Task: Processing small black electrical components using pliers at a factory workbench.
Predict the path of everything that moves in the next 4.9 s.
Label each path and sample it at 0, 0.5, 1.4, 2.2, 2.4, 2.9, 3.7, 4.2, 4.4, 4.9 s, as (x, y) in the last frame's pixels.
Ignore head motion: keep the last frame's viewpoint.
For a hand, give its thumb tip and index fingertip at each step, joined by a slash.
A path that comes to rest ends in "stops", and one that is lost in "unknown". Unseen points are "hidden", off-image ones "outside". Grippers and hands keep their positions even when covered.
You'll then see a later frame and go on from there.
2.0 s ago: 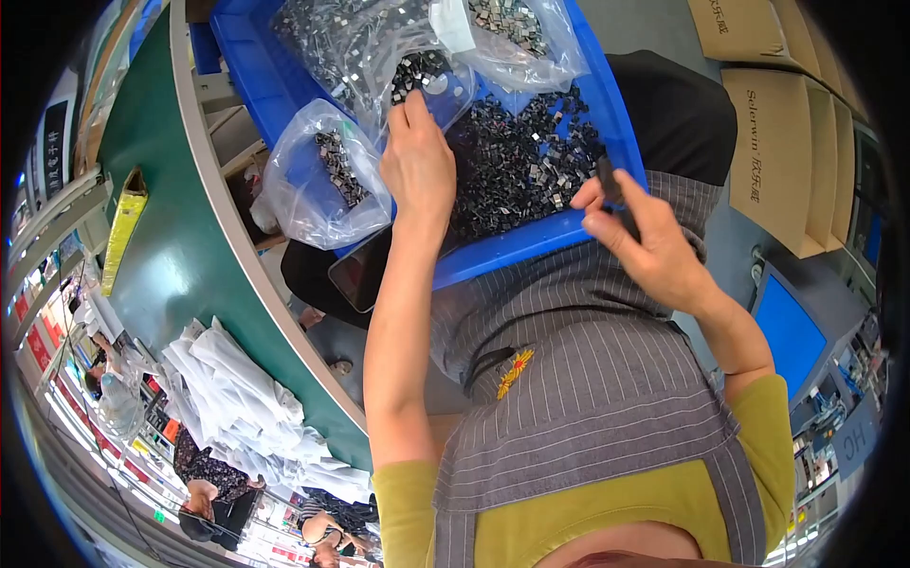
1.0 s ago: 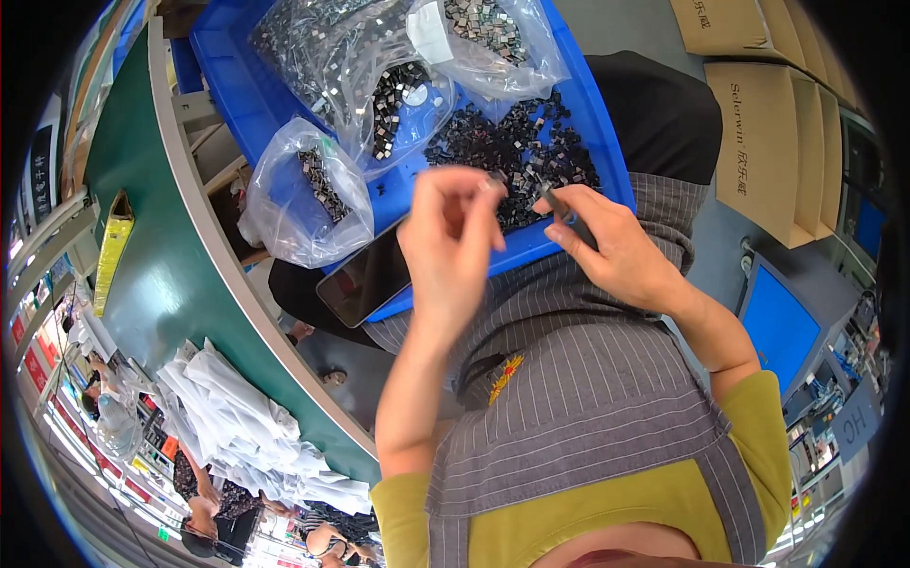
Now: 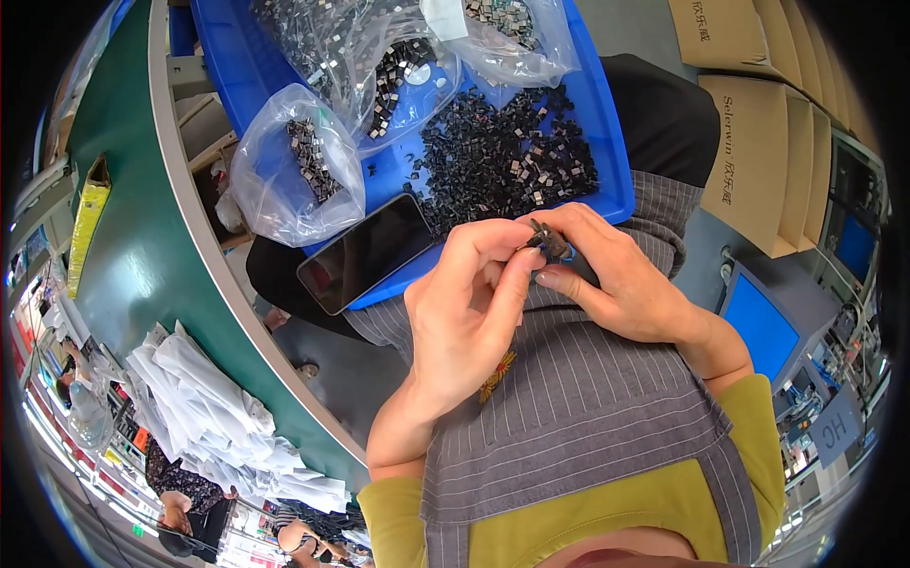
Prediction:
black cutting pliers with blue-trimmed handles: (560, 251) (566, 254) (574, 274) (571, 273) (568, 274) (567, 274) (569, 279) (582, 278) stops
small black and metal connector: (533, 243) (532, 238) (528, 249) (534, 251) (531, 252) (531, 248) (532, 256) (539, 263) (540, 279) (538, 267)
left hand: (527, 256)/(520, 228) (528, 246)/(527, 215) (515, 243)/(512, 228) (521, 251)/(509, 237) (522, 251)/(509, 239) (522, 253)/(511, 241) (528, 258)/(523, 246) (527, 267)/(531, 253) (528, 283)/(532, 269) (530, 272)/(533, 261)
right hand: (543, 275)/(532, 222) (544, 270)/(544, 239) (555, 298)/(546, 268) (554, 297)/(549, 268) (553, 301)/(550, 271) (554, 305)/(551, 281) (551, 308)/(556, 277) (560, 309)/(559, 272) stops

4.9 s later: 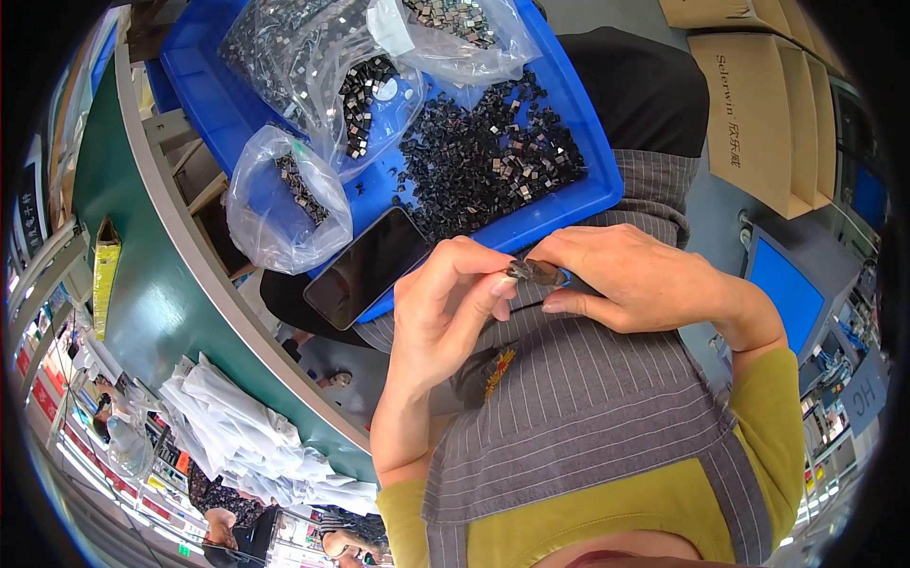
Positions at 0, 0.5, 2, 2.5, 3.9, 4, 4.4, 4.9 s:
black cutting pliers with blue-trimmed handles: (560, 277) (554, 263) (557, 262) (556, 258) (556, 224) (557, 240) (566, 236) (570, 231)
small black and metal connector: (513, 271) (501, 262) (496, 271) (495, 262) (471, 239) (489, 239) stops
left hand: (506, 277)/(506, 266) (479, 236)/(499, 241) (473, 258)/(481, 247) (482, 258)/(477, 242) (442, 239)/(472, 212) (457, 245)/(483, 216) (467, 250)/(488, 223) (459, 246)/(481, 220)
right hand: (552, 309)/(539, 274) (551, 269)/(533, 232) (582, 247)/(563, 228) (575, 251)/(553, 232) (551, 235)/(530, 193) (547, 259)/(526, 213) (579, 223)/(537, 177) (592, 210)/(543, 163)

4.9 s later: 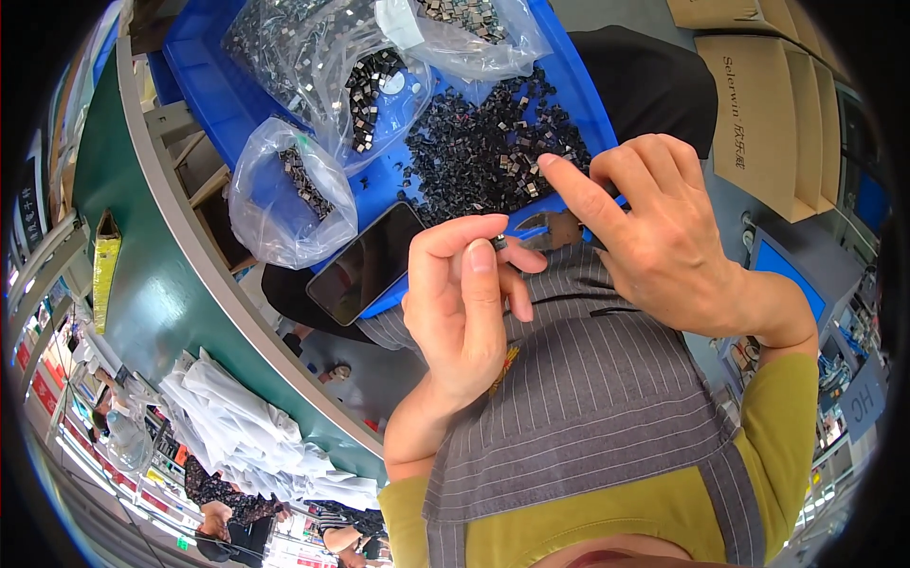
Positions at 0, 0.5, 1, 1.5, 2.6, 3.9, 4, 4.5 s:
black cutting pliers with blue-trimmed handles: (580, 230) (574, 232) (565, 236) (567, 237) (572, 254) (553, 321) (550, 327) (540, 309)
small black and metal connector: (498, 243) (501, 241) (504, 244) (509, 240) hidden (499, 340) (496, 346) (517, 354)
left hand: (469, 243)/(491, 218) (485, 244)/(501, 213) (480, 238)/(500, 219) (493, 236)/(510, 218) (480, 261)/(504, 247) (520, 315)/(510, 247) (516, 320)/(512, 253) (498, 349)/(491, 283)
right hand: (602, 209)/(554, 161) (599, 211)/(550, 164) (598, 218)/(561, 178) (599, 236)/(582, 223) (558, 287)/(556, 260) (553, 321)/(545, 308) (552, 322)/(546, 312) (526, 347)/(521, 336)

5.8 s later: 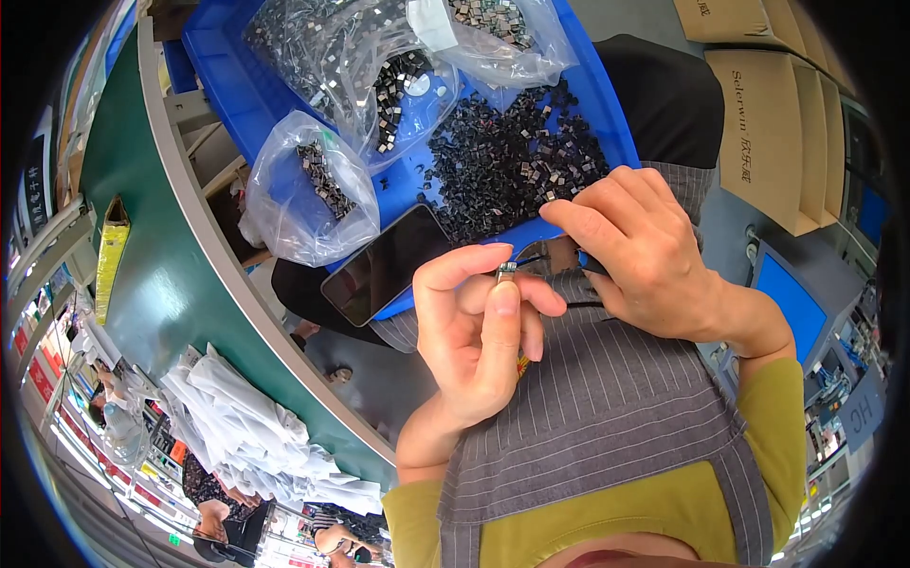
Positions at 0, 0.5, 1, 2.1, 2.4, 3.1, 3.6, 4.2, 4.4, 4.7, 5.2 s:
black cutting pliers with blue-trimmed handles: (579, 256) (575, 266) (581, 276) (578, 288) (578, 288) (582, 291) (577, 282) (587, 277) (589, 279) (585, 283) (581, 236)
small black and metal connector: (506, 271) (515, 275) (518, 273) (530, 282) (530, 280) (537, 281) (533, 278) (538, 276) (543, 276) (542, 277) (538, 288)
left hand: (500, 288)/(491, 241) (514, 287)/(505, 249) (509, 282)/(508, 249) (523, 291)/(514, 224) (528, 286)/(505, 202) (528, 289)/(536, 211) (528, 266)/(533, 261) (535, 275)/(537, 276) (539, 274)/(541, 279) (533, 277)/(537, 276) (522, 269)/(523, 253)
right hand: (591, 240)/(562, 211) (596, 273)/(569, 253) (587, 288)/(575, 265) (567, 325)/(559, 312) (569, 326)/(554, 304) (571, 336)/(551, 304) (563, 311)/(561, 282) (583, 313)/(577, 278) (582, 315)/(577, 282) (577, 327)/(570, 284) (576, 281)/(562, 255)

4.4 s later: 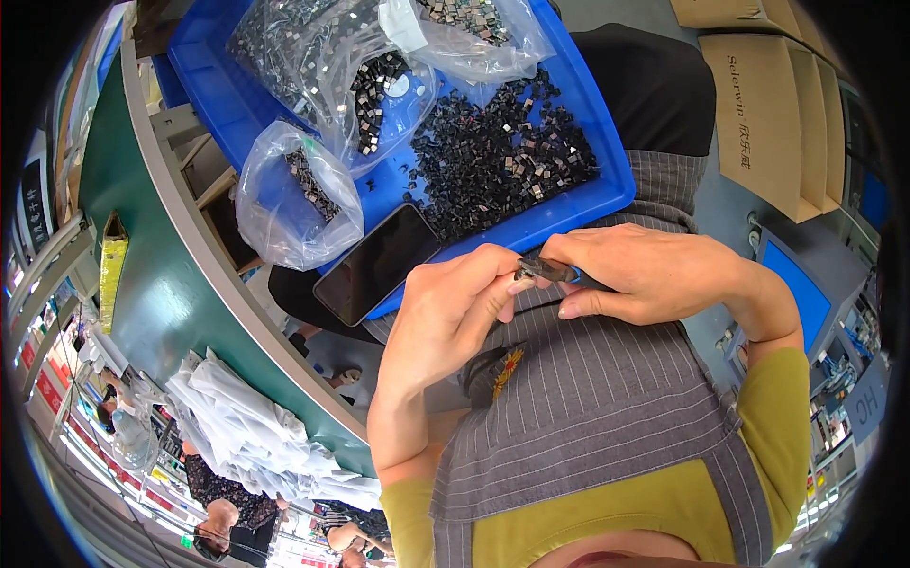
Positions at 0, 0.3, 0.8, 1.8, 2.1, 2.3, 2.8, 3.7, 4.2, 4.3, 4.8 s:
black cutting pliers with blue-trimmed handles: (572, 274) (568, 278) (560, 230) (588, 211) (580, 306) (595, 311) (616, 229) (571, 185) (577, 177) (575, 179) (596, 155)
small black and metal connector: (523, 273) (523, 274) (516, 285) (522, 270) (519, 270) (517, 268) (525, 265) (489, 63) hidden hidden hidden
left hand: (518, 271)/(522, 276) (513, 274)/(518, 273) (500, 267)/(497, 251) (518, 272)/(518, 276) (519, 276)/(518, 283) (510, 276)/(507, 273) (521, 283)/(508, 271) (490, 84)/(481, 77) (399, 121)/(385, 111) (386, 114)/(368, 107) (432, 125)/(423, 109)
right hand: (564, 312)/(560, 277) (560, 323)/(554, 279) (554, 278)/(543, 251) (570, 234)/(543, 223) (571, 348)/(539, 286) (588, 362)/(553, 293) (577, 246)/(571, 226) (542, 189)/(544, 174) (550, 181)/(547, 174) (547, 182)/(545, 173) (572, 161)/(562, 156)

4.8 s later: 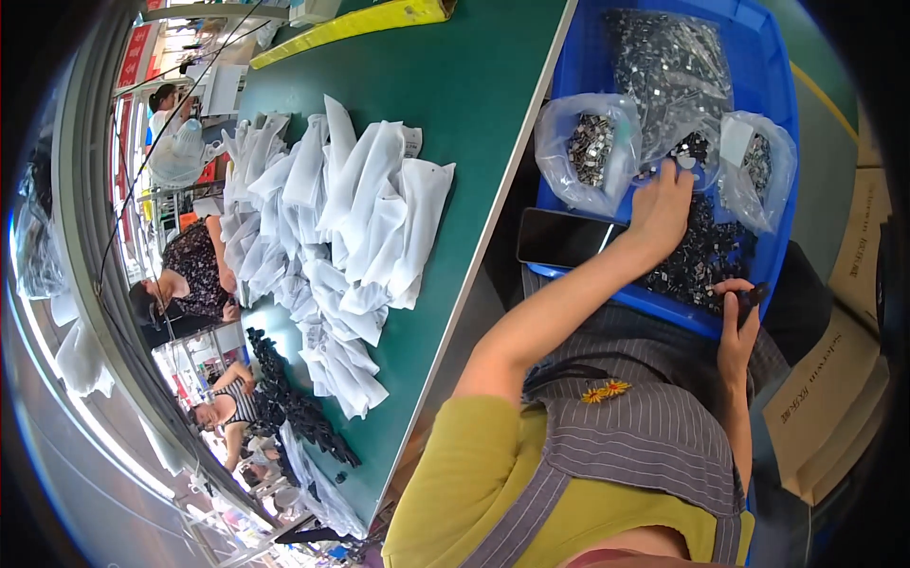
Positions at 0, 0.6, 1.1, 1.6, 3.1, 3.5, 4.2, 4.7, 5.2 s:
black cutting pliers with blue-trimmed handles: (745, 302) (704, 325) (706, 331) (708, 328) (693, 354) (689, 355) (691, 349) (690, 353) (697, 354)
small black and metal connector: hidden (704, 304) (708, 309) hidden (694, 315) (690, 317) (694, 316) (695, 320) (690, 324)
left hand: (675, 198)/(680, 184) (693, 307)/(701, 287) (692, 317)/(707, 296) unknown
right hand: (731, 294)/(727, 286) (684, 330)/(703, 302) (685, 339)/(703, 297) (688, 335)/(708, 295) (679, 367)/(681, 351) (675, 364)/(681, 347) (677, 363)/(685, 345) (677, 370)/(681, 348) (684, 369)/(685, 363)

